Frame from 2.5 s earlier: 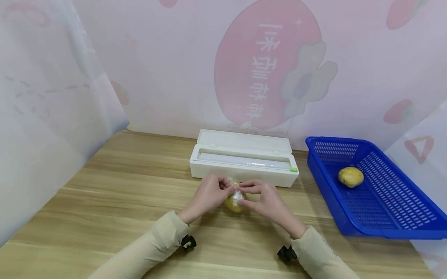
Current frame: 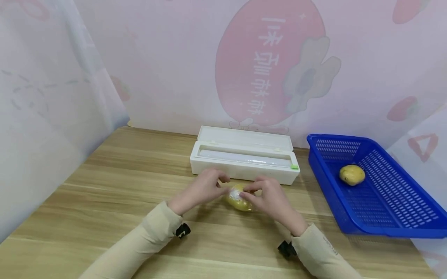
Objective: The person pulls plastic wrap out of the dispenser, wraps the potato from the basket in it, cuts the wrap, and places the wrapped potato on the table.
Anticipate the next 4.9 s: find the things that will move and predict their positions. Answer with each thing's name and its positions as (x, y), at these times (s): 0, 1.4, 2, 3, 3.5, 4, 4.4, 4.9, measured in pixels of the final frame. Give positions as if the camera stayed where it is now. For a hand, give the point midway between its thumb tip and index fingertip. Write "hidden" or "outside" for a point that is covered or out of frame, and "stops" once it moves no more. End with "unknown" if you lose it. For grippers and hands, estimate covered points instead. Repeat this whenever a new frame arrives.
yellow potato in plastic wrap: (241, 198) (245, 198) (245, 197) (246, 204) stops
left hand: (223, 186) (227, 202) (232, 215) (234, 201) (239, 204) stops

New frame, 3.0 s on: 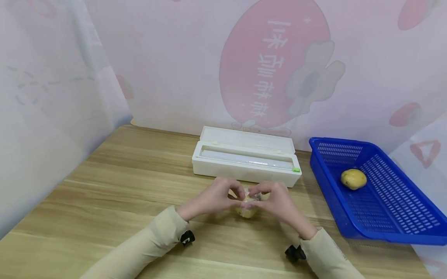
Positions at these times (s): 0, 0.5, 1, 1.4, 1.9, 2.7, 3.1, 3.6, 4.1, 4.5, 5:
right hand: (239, 199) (242, 197) (240, 194) (241, 194) (240, 195) (239, 196) (241, 195) (242, 195) (241, 195) (241, 193) (254, 197)

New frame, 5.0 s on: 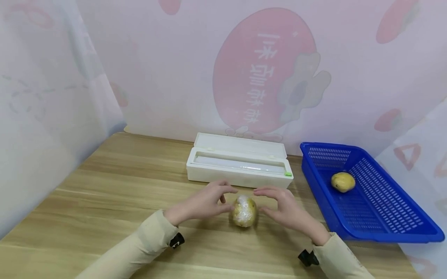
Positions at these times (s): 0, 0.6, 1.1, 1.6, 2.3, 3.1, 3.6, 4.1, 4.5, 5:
left hand: (228, 199) (231, 208) (235, 195) (233, 192) (230, 196) (234, 207) (232, 210) (234, 215) stops
right hand: (248, 201) (238, 209) (241, 199) (238, 200) (235, 208) (238, 209) (236, 210) (234, 211) (233, 214) (234, 215)

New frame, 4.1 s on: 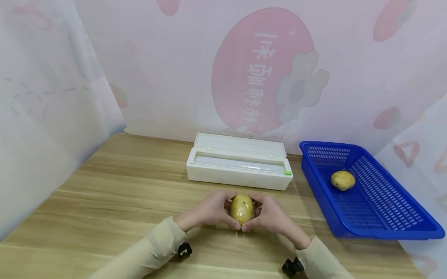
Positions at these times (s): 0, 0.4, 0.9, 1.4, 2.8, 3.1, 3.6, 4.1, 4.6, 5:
yellow potato in plastic wrap: (242, 209) (242, 209) (242, 209) (242, 211) (162, 181) (140, 177) (125, 169) stops
left hand: (234, 214) (233, 212) (235, 213) (234, 210) (155, 179) (131, 174) (115, 168) (120, 162) (122, 163) (130, 155)
right hand: (234, 210) (233, 213) (234, 214) (235, 213) (244, 193) (244, 194) (244, 195) (243, 196) (243, 197) (250, 188)

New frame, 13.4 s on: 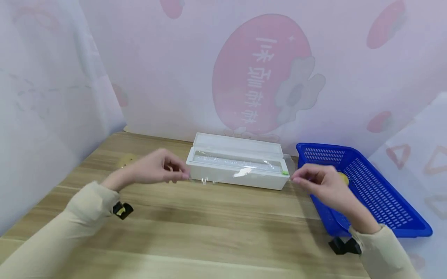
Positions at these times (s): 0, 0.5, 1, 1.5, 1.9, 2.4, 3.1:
clear plastic wrap sheet: (240, 171) (235, 196) (234, 203) stops
left hand: (181, 178) (183, 212) (183, 209) (186, 218) (180, 228) (180, 228) (185, 224)
right hand: (284, 180) (267, 217) (266, 237) (266, 238) (270, 235) (271, 237) (273, 237)

